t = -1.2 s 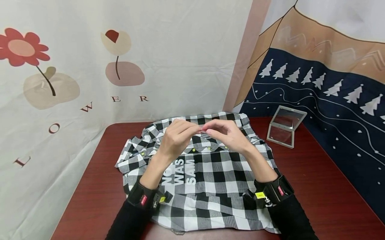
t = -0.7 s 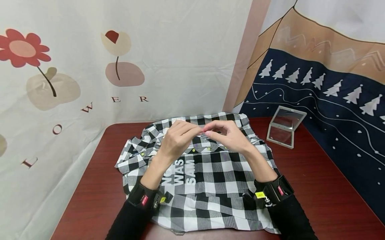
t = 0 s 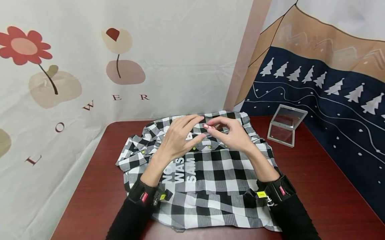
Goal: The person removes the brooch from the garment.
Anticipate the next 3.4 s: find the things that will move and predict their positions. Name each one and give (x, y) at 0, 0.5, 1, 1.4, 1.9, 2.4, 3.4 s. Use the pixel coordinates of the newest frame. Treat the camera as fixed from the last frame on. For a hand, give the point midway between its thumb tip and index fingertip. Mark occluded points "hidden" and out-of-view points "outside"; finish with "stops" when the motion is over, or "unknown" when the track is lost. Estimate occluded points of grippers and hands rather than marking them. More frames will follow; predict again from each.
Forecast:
small red and white brooch: (208, 127) (220, 130) (236, 135) (251, 134) (267, 131) (279, 130) (281, 132)
left hand: (205, 127) (208, 129) (219, 136) (232, 139) (243, 139) (250, 142) (249, 144)
right hand: (208, 128) (219, 131) (237, 135) (251, 135) (268, 131) (280, 129) (283, 131)

